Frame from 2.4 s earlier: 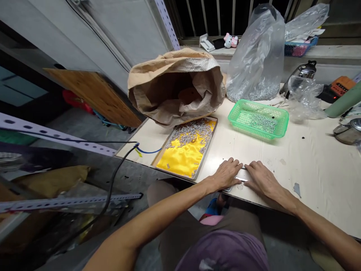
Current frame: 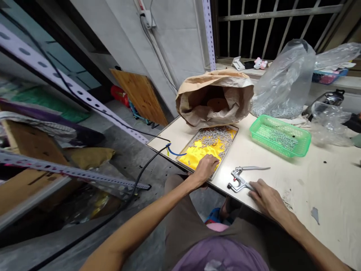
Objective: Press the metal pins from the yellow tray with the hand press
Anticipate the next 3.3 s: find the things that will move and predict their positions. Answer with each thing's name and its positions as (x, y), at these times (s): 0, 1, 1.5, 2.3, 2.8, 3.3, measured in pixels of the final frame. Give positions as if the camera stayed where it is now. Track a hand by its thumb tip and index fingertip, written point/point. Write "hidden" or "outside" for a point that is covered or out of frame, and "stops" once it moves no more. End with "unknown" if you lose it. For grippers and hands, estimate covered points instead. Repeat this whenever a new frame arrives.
metal hand press pliers: (243, 178) (240, 181) (241, 181) (251, 186) (249, 182) (241, 179)
left hand: (218, 164)/(219, 167) (235, 188)/(231, 189) (235, 189)/(231, 191) (250, 194)/(256, 180) (253, 186)/(250, 184) (258, 201)/(262, 193)
right hand: (252, 188)/(250, 189) (253, 190)/(252, 191) (251, 193)/(252, 166) (255, 196)/(255, 180) (257, 186)/(257, 188) (262, 170)/(260, 169)

